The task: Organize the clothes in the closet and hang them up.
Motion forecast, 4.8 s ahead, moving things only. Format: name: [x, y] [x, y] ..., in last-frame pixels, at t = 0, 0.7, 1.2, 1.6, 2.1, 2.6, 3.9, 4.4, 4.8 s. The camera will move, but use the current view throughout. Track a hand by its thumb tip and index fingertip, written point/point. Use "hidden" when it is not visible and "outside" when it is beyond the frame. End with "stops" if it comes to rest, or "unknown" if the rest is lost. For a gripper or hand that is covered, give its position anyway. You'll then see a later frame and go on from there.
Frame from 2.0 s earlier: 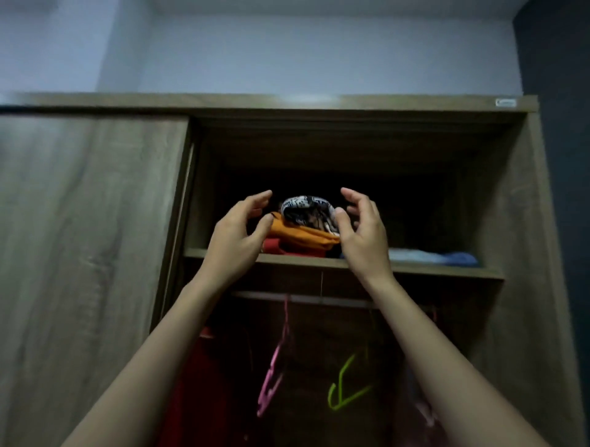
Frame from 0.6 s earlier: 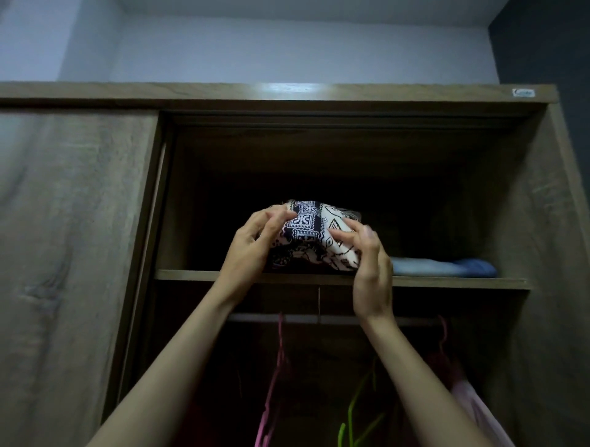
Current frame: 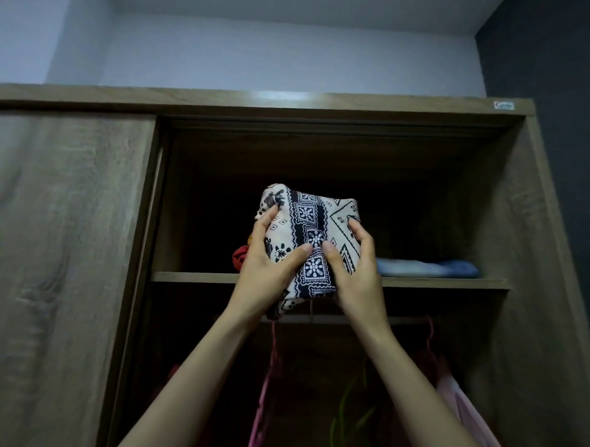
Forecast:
black-and-white patterned garment: [309, 241] [417, 222] [418, 241] [407, 246] [420, 257] stops
orange t-shirt: [250, 240] [250, 240] [250, 240] [250, 240] [250, 240] [288, 243] outside outside outside
left hand: [310, 247]/[284, 207] [417, 217]/[396, 195] [414, 254]/[404, 227] [389, 254]/[383, 223] [270, 230]/[257, 208] [275, 228]/[279, 217] outside outside outside
right hand: [325, 245]/[344, 219] [434, 219]/[449, 196] [440, 267]/[437, 242] [425, 267]/[427, 231] [321, 246]/[326, 230] [308, 247]/[306, 234] outside outside outside

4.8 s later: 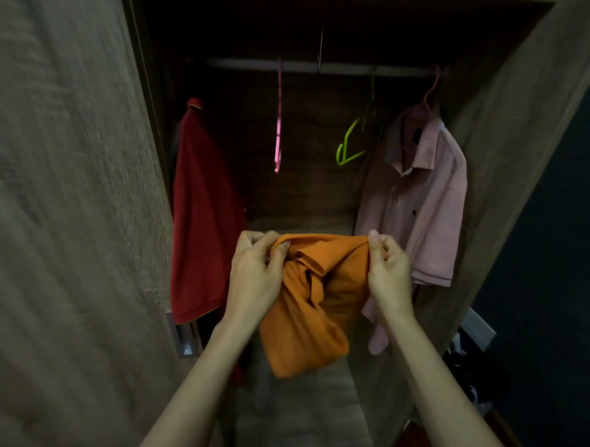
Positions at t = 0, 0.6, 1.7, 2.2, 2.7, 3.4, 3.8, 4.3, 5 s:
orange t-shirt: [311, 300] [308, 310] hidden [332, 253] [331, 265] [327, 278] [325, 277] [332, 284] [352, 302]
left hand: [284, 241]/[289, 246] [309, 240]/[310, 233] unknown
right hand: [374, 230]/[366, 254] [353, 213]/[343, 230] unknown

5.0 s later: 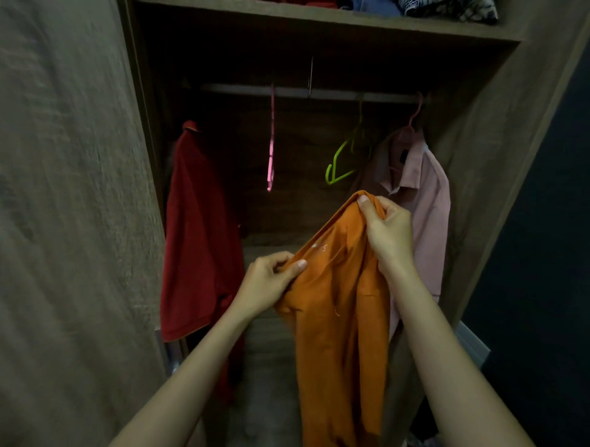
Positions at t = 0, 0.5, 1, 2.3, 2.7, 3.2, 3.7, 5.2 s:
orange t-shirt: [339, 318] [306, 307] [248, 297] [231, 307] [253, 306] [339, 326] [314, 312] [344, 334]
pink plastic hanger: [271, 147] [271, 147] [271, 147] [310, 221] [355, 243] [359, 229] [360, 154] [305, 179]
left hand: [307, 262]/[304, 274] [235, 243]/[260, 211] [225, 244]/[231, 188] [221, 216]/[232, 180] [241, 216]/[260, 182] [311, 183]/[333, 159] [327, 132]/[312, 131] [309, 170]/[308, 168]
right hand: [364, 191]/[355, 205] [384, 192]/[373, 193] [300, 173]/[295, 172] [349, 227]/[364, 257] [410, 262]/[440, 298] [416, 238]/[425, 271] [361, 251]/[357, 230] [349, 191]/[360, 192]

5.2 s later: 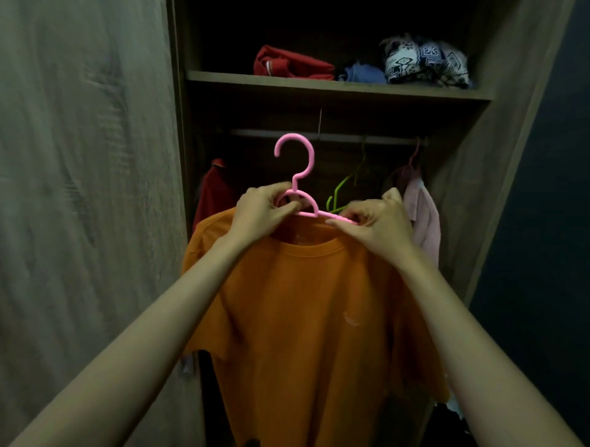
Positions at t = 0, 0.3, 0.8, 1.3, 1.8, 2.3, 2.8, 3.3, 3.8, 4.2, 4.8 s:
orange t-shirt: [309, 327] [313, 332] [338, 330] [302, 291] [269, 258] [271, 181] stops
red polo shirt with deer logo: [293, 65] [293, 65] [293, 65] [293, 65] [293, 65] [293, 65] [293, 65] [288, 62] [266, 67] [269, 254] [275, 303]
pink plastic hanger: [300, 207] [316, 215] [328, 216] [306, 191] [273, 154] [275, 159] stops
left hand: [300, 200]/[300, 198] [317, 204]/[316, 198] [324, 208]/[322, 198] [205, 197]/[166, 163] [189, 197]/[166, 161] [194, 203]/[167, 162] [265, 72]/[240, 21] [260, 42]/[260, 49] outside [239, 188]/[248, 205] [251, 220]/[259, 232]
right hand: [327, 218]/[339, 219] [333, 206]/[332, 184] [389, 241]/[382, 248] [330, 220]/[323, 225] [278, 174]/[275, 176] [284, 181]/[287, 172] [314, 66]/[326, 42] [305, 64]/[315, 60] outside [306, 193]/[302, 208] [291, 250]/[281, 234]

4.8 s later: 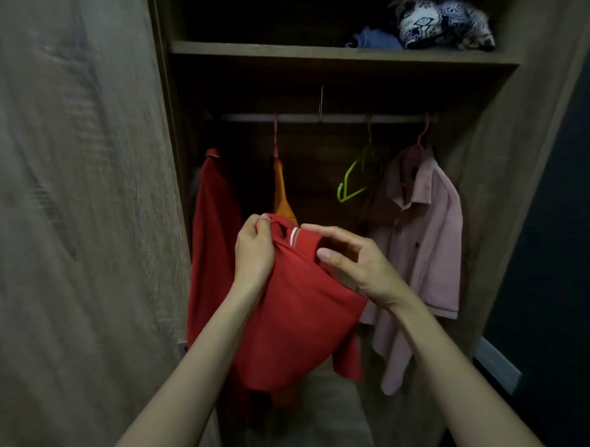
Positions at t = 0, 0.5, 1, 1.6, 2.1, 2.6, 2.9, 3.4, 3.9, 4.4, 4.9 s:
red polo shirt with deer logo: [297, 309] [296, 315] [325, 340] [326, 340] [315, 334] [296, 290] [291, 274] [280, 291] [276, 343] [284, 368] [322, 409]
green plastic hanger: [355, 177] [355, 177] [355, 177] [355, 177] [355, 177] [355, 177] [351, 169] [371, 179] [382, 257] [439, 325] [405, 297]
left hand: [262, 217]/[272, 230] [262, 225]/[272, 239] [315, 253]/[327, 265] [298, 240]/[299, 209] [285, 223]/[292, 233] [296, 181]/[303, 191] [285, 175]/[292, 181] [279, 182]/[284, 189] [271, 204]/[270, 206] [285, 218]/[285, 219] [355, 230]/[327, 229]
right hand: [317, 249]/[303, 231] [310, 228]/[305, 237] [329, 216]/[343, 239] [357, 211]/[366, 237] [358, 206]/[357, 232] [374, 162]/[360, 173] [360, 153]/[345, 161] [369, 174]/[365, 187] [431, 263]/[460, 302] [511, 329]/[513, 350] [446, 278]/[484, 318]

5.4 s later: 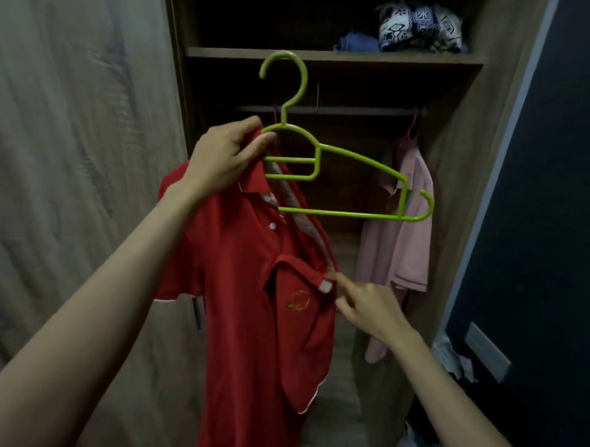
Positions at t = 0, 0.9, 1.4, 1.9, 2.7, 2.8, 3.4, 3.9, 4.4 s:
red polo shirt with deer logo: [254, 290] [272, 283] [296, 278] [355, 296] [351, 266] [334, 252] [305, 229] [307, 220] [321, 224]
green plastic hanger: [300, 170] [273, 181] [313, 177] [362, 195] [347, 167] [333, 158] [301, 130] [300, 133] [307, 133]
left hand: [271, 136]/[255, 145] [253, 166]/[240, 170] [253, 144]/[260, 148] [325, 180]/[326, 176] [251, 184]/[245, 155] [236, 178]/[222, 142] [198, 170]/[169, 135] [196, 171]/[171, 137] [201, 173]/[172, 137]
right hand: [340, 295]/[329, 275] [347, 206]/[358, 178] [356, 179]/[357, 182] [434, 213]/[423, 217] [370, 197]/[367, 202] [352, 187]/[350, 192] [312, 157]/[313, 163] [312, 157]/[313, 162] [321, 172]/[329, 168]

